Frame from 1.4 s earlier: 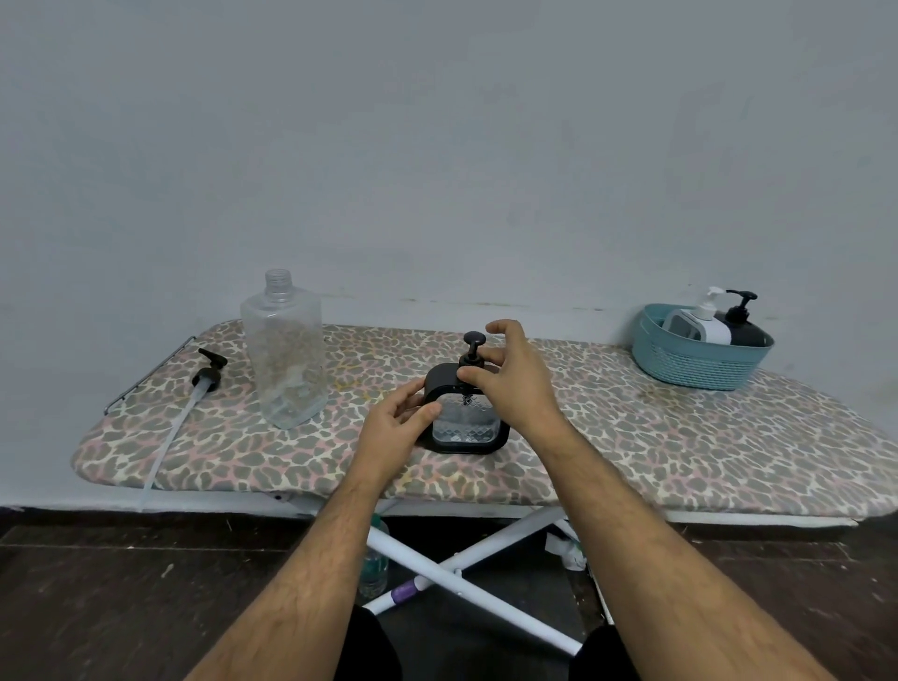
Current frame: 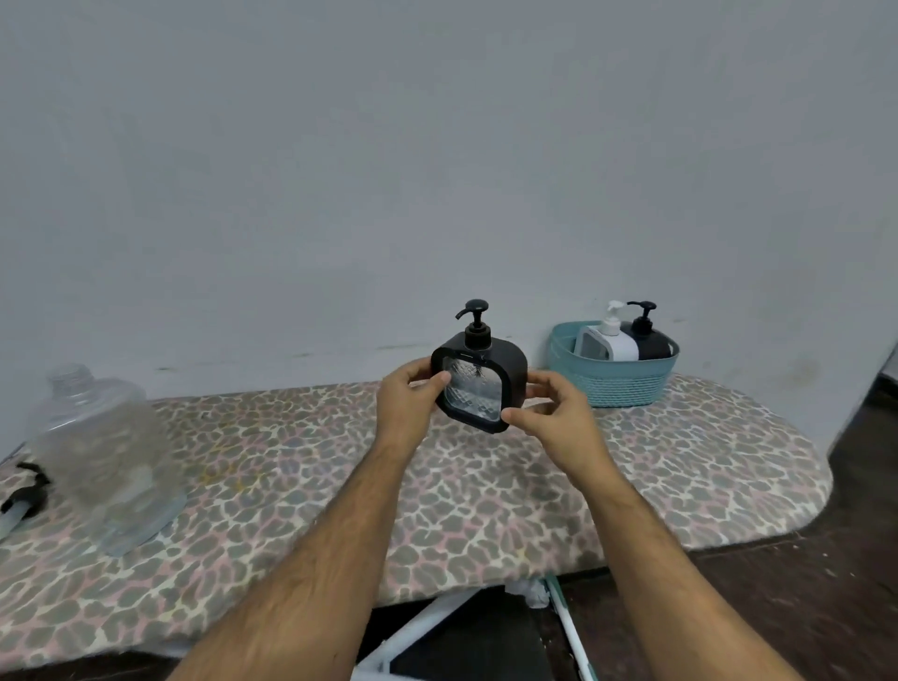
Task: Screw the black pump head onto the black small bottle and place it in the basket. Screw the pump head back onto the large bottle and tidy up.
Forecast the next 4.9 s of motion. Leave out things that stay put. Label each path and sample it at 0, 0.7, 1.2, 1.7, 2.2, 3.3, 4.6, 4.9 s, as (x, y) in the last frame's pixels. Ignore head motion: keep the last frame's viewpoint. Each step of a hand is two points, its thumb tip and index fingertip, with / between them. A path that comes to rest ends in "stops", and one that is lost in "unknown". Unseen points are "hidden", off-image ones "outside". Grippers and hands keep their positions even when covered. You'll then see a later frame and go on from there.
small black square bottle: (478, 382) (575, 314) (589, 322) (583, 333) (584, 342) stops
small black pump head: (477, 319) (575, 262) (589, 275) (582, 298) (586, 310) (585, 318) stops
left hand: (444, 375)/(443, 362) (544, 299)/(549, 292) (568, 282)/(572, 295) (588, 338)/(567, 318) (592, 345)/(564, 313) (567, 347)/(547, 332) (80, 559)/(57, 522) (65, 525)/(19, 490)
right hand: (500, 414)/(517, 378) (577, 337)/(603, 319) (581, 347)/(606, 328) (578, 352)/(597, 345) (582, 350)/(600, 351) (620, 350)/(608, 343) (165, 564)/(200, 487) (146, 513)/(174, 442)

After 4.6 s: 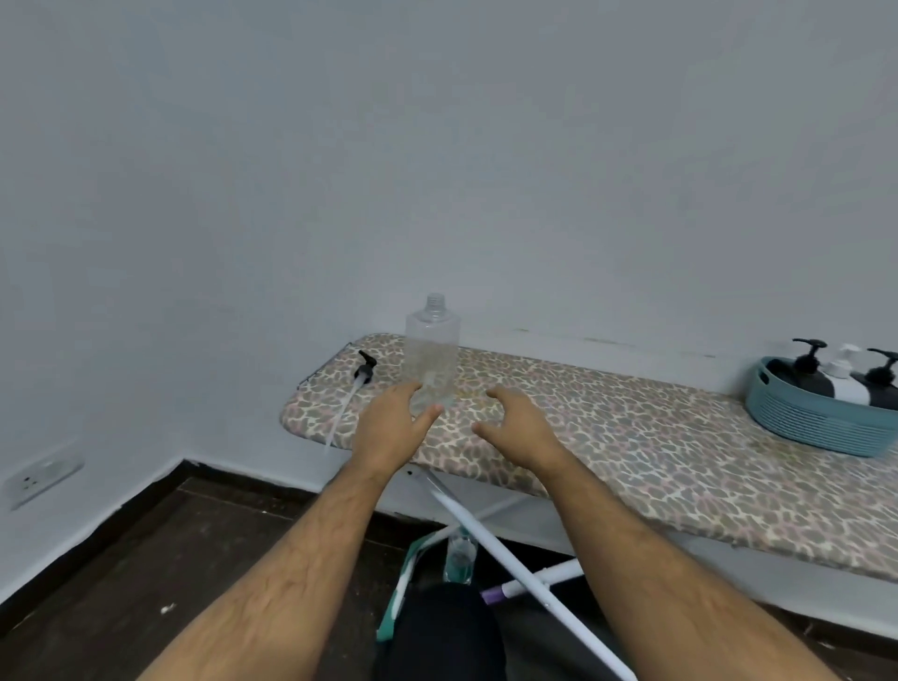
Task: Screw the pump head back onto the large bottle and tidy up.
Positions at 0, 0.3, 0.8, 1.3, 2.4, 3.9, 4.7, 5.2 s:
large clear plastic bottle: (431, 357) (431, 357) (443, 358) (452, 369) (518, 381) (576, 393) stops
black pump head with long tube: (363, 372) (363, 372) (363, 372) hidden (464, 294) (607, 210) (597, 315) (592, 314)
left hand: (441, 401)/(419, 381) (424, 383)/(397, 359) (438, 373)/(420, 345) (382, 363)/(390, 354) (476, 305)/(463, 299) (605, 224)/(604, 212) (597, 327)/(595, 313) (594, 332)/(589, 315)
right hand: (472, 424)/(487, 389) (458, 393)/(471, 358) (452, 376)/(461, 334) (444, 386)/(461, 359) (509, 397)/(529, 369) (566, 413)/(587, 379) (570, 415)/(588, 383) (568, 414)/(582, 377)

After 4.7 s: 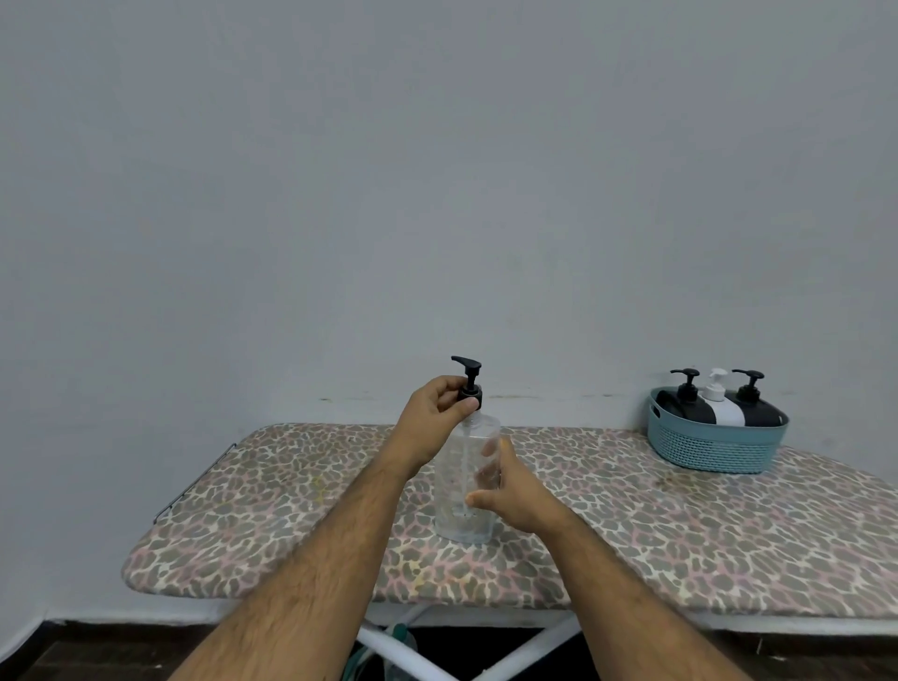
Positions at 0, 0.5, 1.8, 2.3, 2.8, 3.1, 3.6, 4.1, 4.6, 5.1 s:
right hand: (468, 497)/(483, 457) (466, 497)/(477, 450) (443, 456)/(476, 407) stops

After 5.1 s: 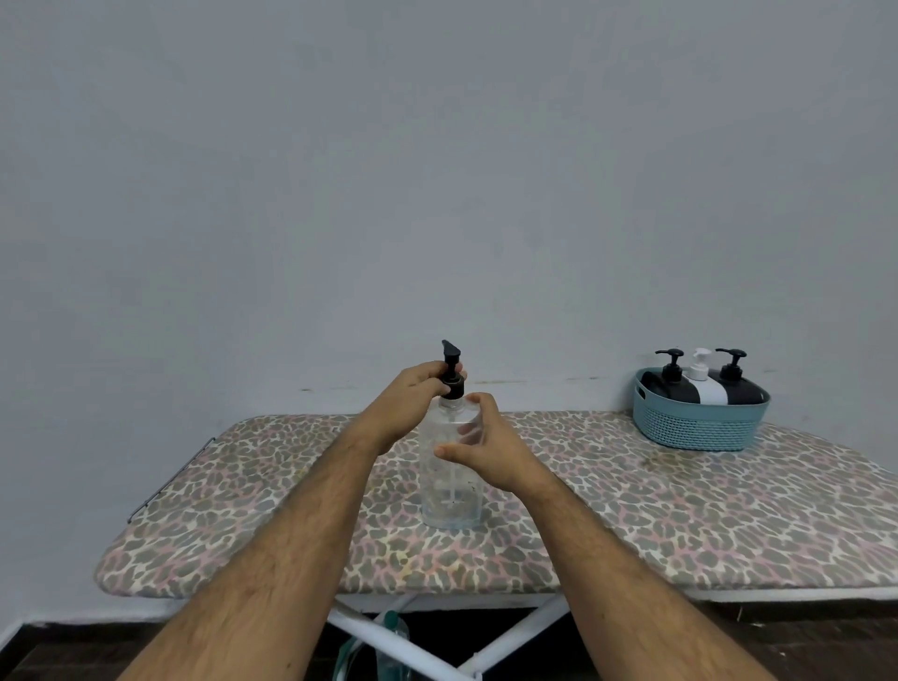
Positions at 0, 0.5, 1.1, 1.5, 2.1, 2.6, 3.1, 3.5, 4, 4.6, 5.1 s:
left hand: (443, 384)/(466, 370) (456, 385)/(455, 373) (451, 384)/(463, 374) (468, 378)/(460, 368) (451, 385)/(451, 366) (456, 391)/(446, 366) (443, 382)/(460, 371) (457, 386)/(457, 375) (472, 383)/(450, 376) (464, 394)/(461, 384) (487, 363)/(460, 385)

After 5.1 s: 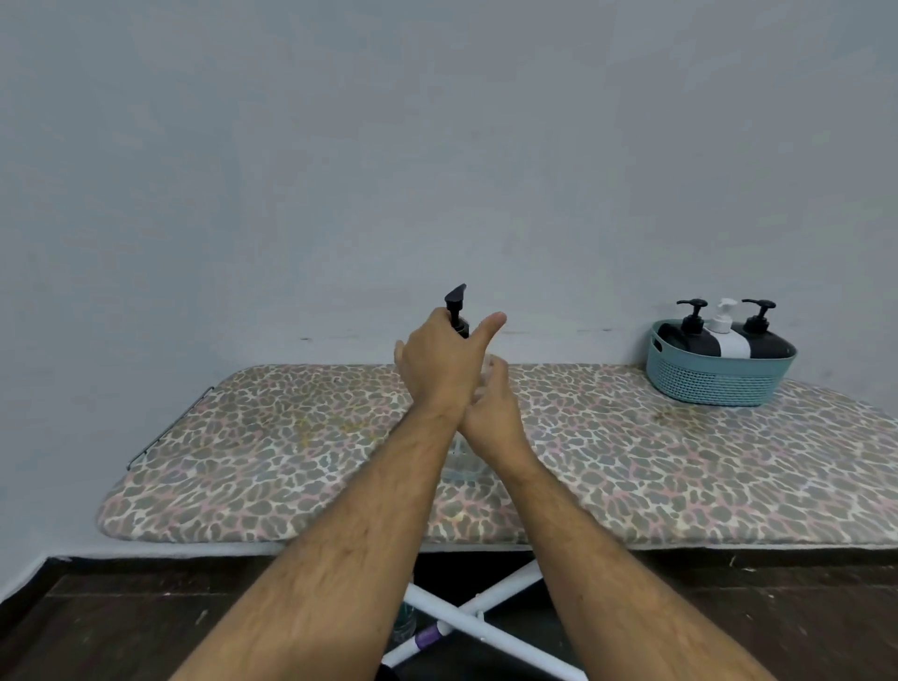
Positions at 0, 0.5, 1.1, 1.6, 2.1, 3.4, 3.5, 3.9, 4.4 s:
large clear plastic bottle: (460, 428) (457, 414) (459, 413) (459, 414) (457, 414) (458, 415) (459, 415) (448, 410) (499, 380)
black pump head with long tube: (457, 316) (457, 316) (457, 323) (454, 322) (458, 322) (459, 322) (460, 321) (436, 323) (505, 295)
left hand: (498, 309)/(468, 333) (481, 330)/(474, 344) (485, 345)/(475, 325) (481, 329)/(474, 324) (477, 324)/(466, 323) (479, 338)/(468, 328) (481, 338)/(470, 325) (461, 368)/(423, 311) (493, 394)/(475, 342)
right hand: (427, 398)/(476, 355) (434, 406)/(467, 348) (445, 419)/(457, 359) (440, 418)/(462, 376) (440, 418)/(460, 376) (440, 419)/(462, 372) (438, 418)/(465, 370) (457, 435)/(475, 407) (507, 402)/(520, 365)

